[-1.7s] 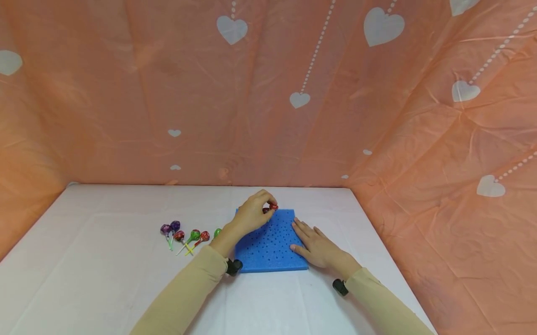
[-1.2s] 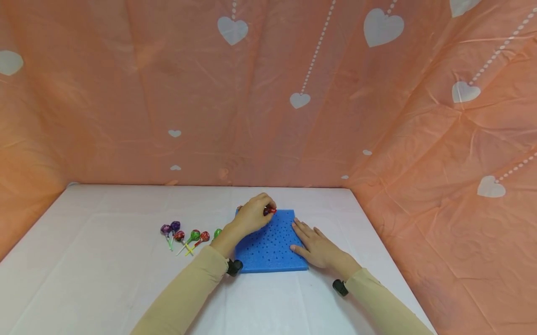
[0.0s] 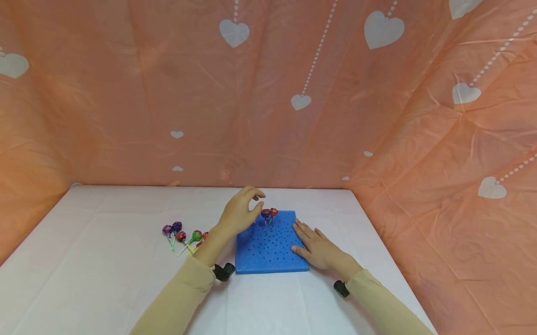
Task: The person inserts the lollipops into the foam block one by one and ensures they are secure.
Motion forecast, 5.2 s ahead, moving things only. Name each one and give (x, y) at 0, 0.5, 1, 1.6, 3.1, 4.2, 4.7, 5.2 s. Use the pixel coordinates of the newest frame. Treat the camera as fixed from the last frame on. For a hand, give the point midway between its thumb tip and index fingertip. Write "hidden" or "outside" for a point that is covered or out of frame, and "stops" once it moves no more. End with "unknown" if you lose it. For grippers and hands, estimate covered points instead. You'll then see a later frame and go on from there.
green lollipop: (219, 234) (219, 234) (219, 234) (221, 235) (224, 225) (246, 214) (261, 208) (274, 201)
left hand: (260, 200) (232, 199) (222, 220) (220, 233) (223, 226) (245, 214) (261, 209) (274, 202)

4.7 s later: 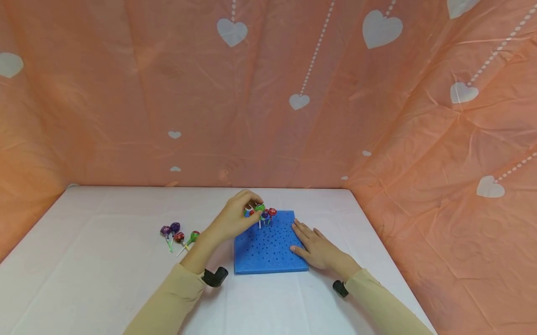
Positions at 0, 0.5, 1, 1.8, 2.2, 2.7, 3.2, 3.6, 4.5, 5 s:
green lollipop: (259, 208) (272, 201) (282, 200) (281, 207) (281, 208) (279, 211) stops
left hand: (259, 209) (273, 202) (281, 201) (281, 208) (280, 209) (279, 213) (279, 214) (280, 213) (257, 201) (221, 202)

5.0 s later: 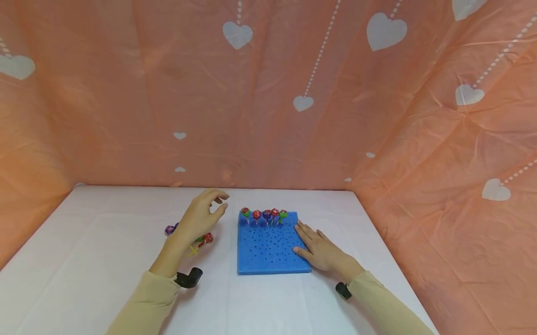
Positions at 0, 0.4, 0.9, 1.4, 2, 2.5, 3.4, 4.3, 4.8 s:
pink lollipop with green stick: (169, 230) (169, 230) (169, 230) (171, 229) (170, 228) (172, 226) (205, 214) (244, 215) (250, 220)
left hand: (224, 202) (193, 206) (170, 220) (168, 230) (167, 230) (171, 229) (207, 217) (245, 218) (250, 223)

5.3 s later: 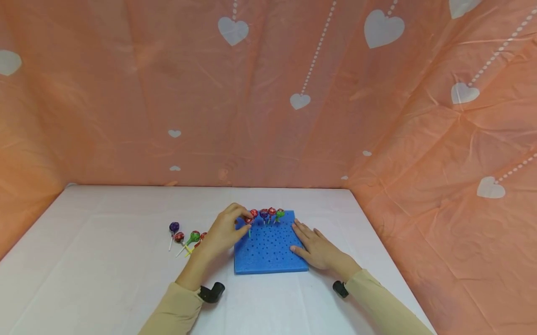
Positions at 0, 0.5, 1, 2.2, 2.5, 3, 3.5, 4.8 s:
purple lollipop with white stick: (174, 226) (174, 226) (174, 226) (174, 226) (174, 226) (174, 225) (174, 224) (179, 197)
left hand: (249, 223) (249, 228) (248, 226) (181, 205) (169, 212) (174, 223) (174, 224) (179, 197)

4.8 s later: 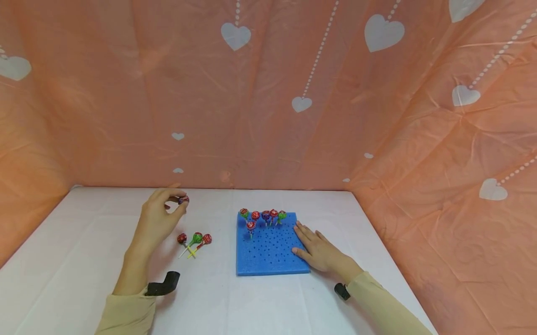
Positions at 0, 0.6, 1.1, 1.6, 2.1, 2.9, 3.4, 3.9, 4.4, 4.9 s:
purple lollipop with white stick: (183, 199) (208, 200) (232, 205) (250, 210) (258, 217) (260, 223) stops
left hand: (183, 199) (206, 200) (230, 203) (250, 210) (259, 218) (259, 225) (259, 228) (258, 225) (244, 219) (216, 217)

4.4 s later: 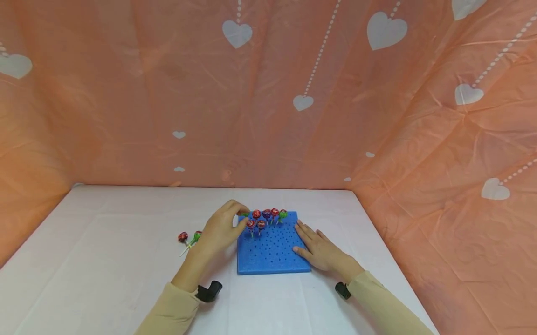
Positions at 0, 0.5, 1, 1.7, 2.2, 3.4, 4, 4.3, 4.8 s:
red lollipop with yellow stick: (183, 236) (183, 236) (183, 236) (184, 235) (184, 234) (195, 225) (215, 223) (225, 221) (245, 222)
left hand: (245, 217) (216, 215) (186, 221) (181, 237) (182, 237) (194, 228) (215, 225) (225, 223) (244, 223)

